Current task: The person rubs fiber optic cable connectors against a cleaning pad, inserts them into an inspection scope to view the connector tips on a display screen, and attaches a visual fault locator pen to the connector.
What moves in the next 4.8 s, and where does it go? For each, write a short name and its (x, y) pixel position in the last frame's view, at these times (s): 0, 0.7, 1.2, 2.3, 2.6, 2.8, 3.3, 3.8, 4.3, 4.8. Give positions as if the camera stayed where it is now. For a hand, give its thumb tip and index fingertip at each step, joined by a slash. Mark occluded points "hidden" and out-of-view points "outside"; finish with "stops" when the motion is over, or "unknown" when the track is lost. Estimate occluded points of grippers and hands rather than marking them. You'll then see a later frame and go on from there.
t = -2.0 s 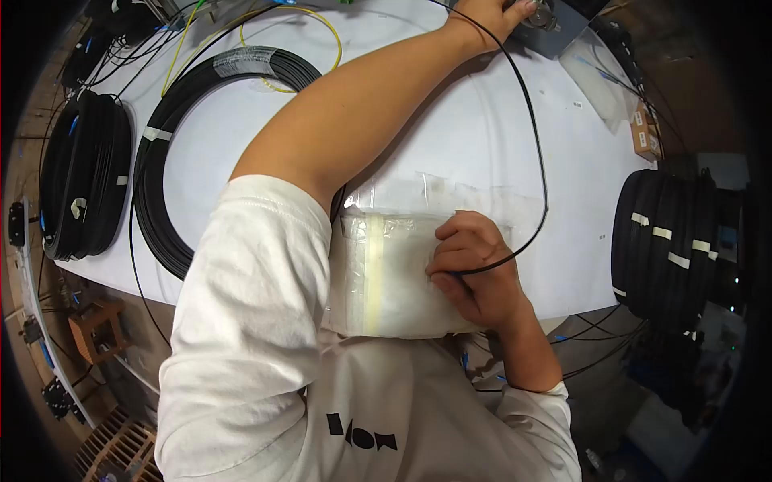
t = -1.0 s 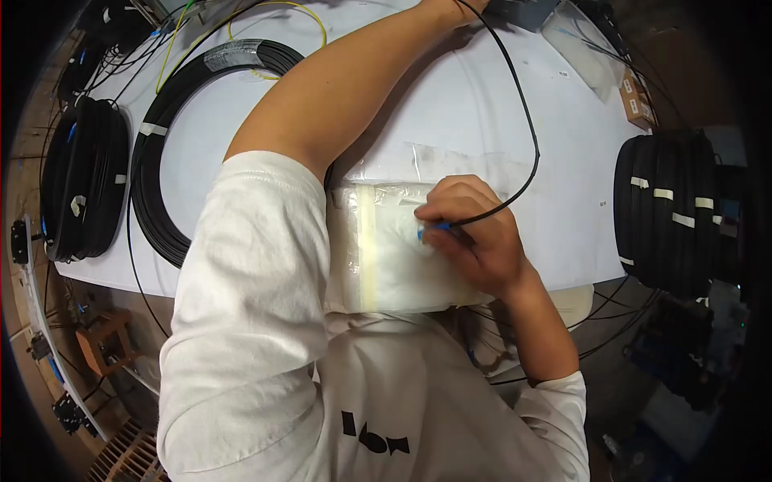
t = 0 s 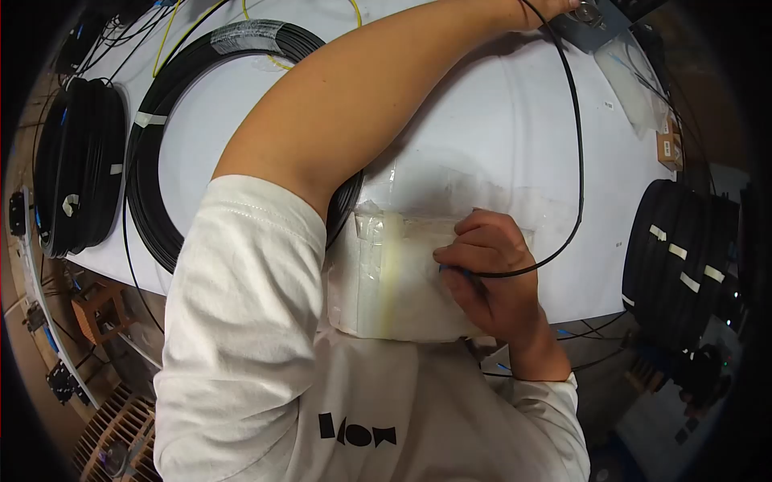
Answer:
black fiber optic cable end with blue connector: (451, 269) (455, 276) (460, 289) (602, 60) (611, 29) (604, 23) (605, 18) (599, 24) (583, 24) (585, 23)
left hand: outside (576, 2)/outside (573, 1)/outside outside outside outside outside outside outside outside
right hand: (444, 272)/(439, 260) (444, 278)/(441, 265) (442, 282)/(440, 270) (595, 60)/(589, 54) (592, 28)/(610, 33) (583, 25)/(606, 34) (581, 20)/(601, 30) (576, 26)/(610, 29) (567, 29)/(594, 14) (564, 22)/outside

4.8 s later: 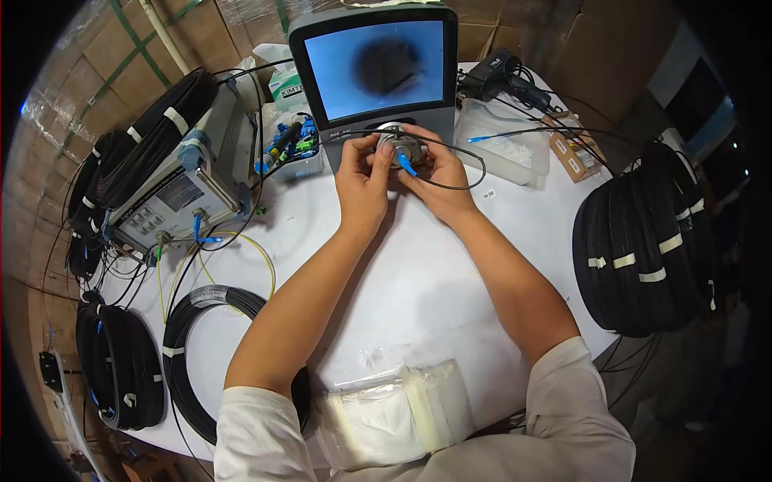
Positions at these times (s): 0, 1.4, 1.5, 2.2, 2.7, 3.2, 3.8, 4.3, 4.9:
right hand: (396, 173)/(404, 128) (393, 166)/(412, 129) (391, 162)/(414, 128) (412, 162)/(421, 129) (422, 141)/(425, 145) (414, 143)/(407, 129) unknown

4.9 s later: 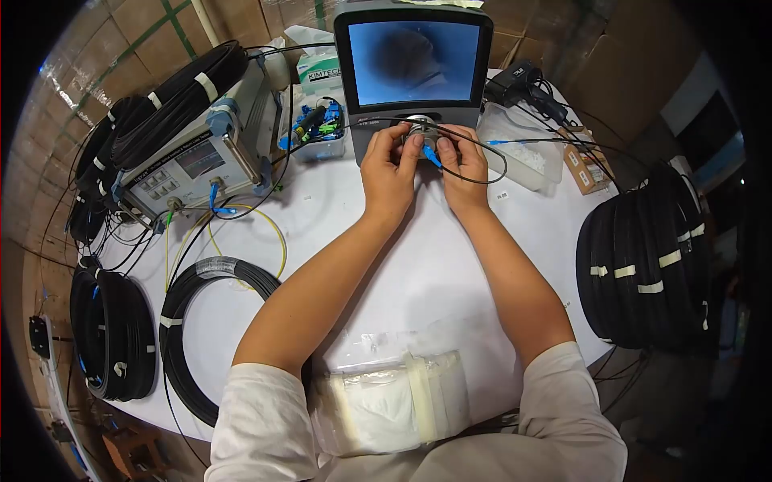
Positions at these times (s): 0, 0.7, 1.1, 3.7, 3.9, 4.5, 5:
black fiber optic cable end with blue connector: (431, 155) (431, 155) (430, 157) (387, 412) (386, 413) stops
right hand: (439, 137)/(439, 127) (438, 141)/(436, 127) (425, 170)/(431, 149) (384, 418)/(383, 405) (385, 418)/(384, 406) (382, 419)/(385, 407) (380, 430)/(383, 417)

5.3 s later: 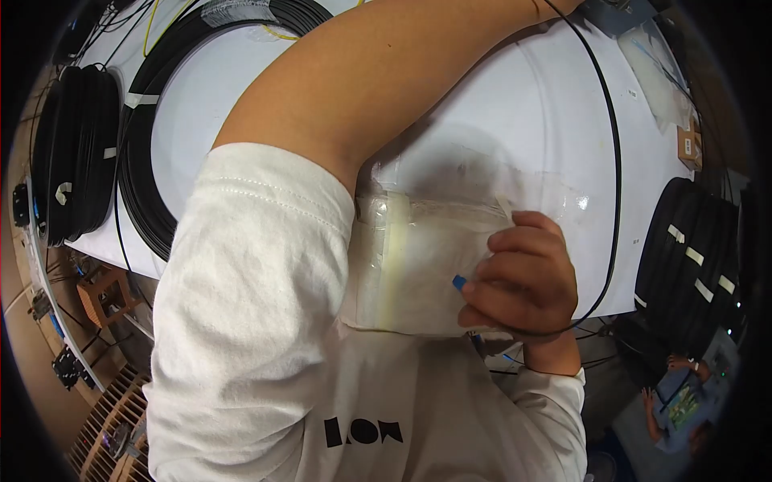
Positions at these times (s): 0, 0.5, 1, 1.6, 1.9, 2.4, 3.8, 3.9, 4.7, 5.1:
black fiber optic cable end with blue connector: (464, 284) (451, 288) (449, 276) (438, 276) (434, 275) (431, 277) (543, 233) (595, 193) (622, 37) (632, 10)
right hand: (445, 309)/(463, 292) (444, 306)/(459, 291) (447, 298)/(459, 284) (441, 298)/(450, 282) (437, 298)/(448, 279) (427, 288)/(438, 269) (532, 239)/(550, 227) (589, 195)/(606, 186) (624, 37)/(621, 31) (622, 9)/(637, 9)

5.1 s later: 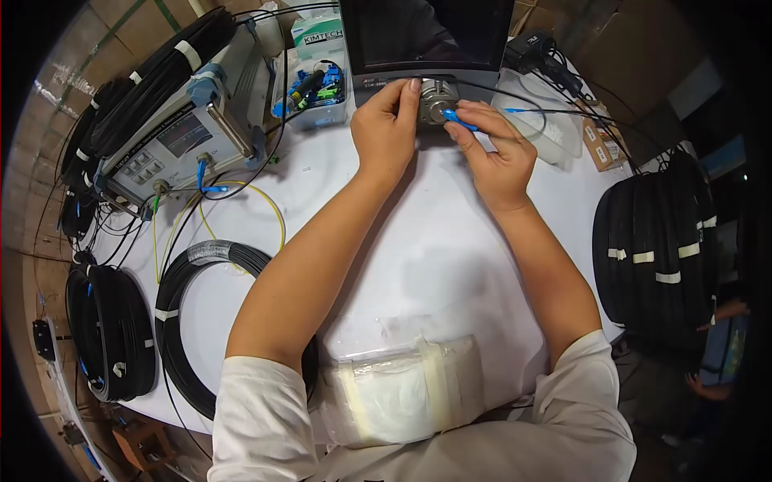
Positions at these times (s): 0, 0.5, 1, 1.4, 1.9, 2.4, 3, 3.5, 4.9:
left hand: (415, 80)/(416, 83) (413, 82)/(416, 85) (421, 90)/(420, 89) (431, 99)/(420, 88) (435, 96)/(427, 87) (435, 85)/(430, 88) (433, 84)/(431, 88) (433, 87)/(426, 87) (426, 91)/(425, 87)
right hand: (448, 128)/(459, 114) (439, 130)/(453, 124) (436, 127)/(449, 119) (441, 129)/(473, 98) (460, 116)/(464, 97) (456, 105)/(446, 89) (455, 106)/(445, 89) (455, 107)/(453, 87) (453, 107)/(444, 98)

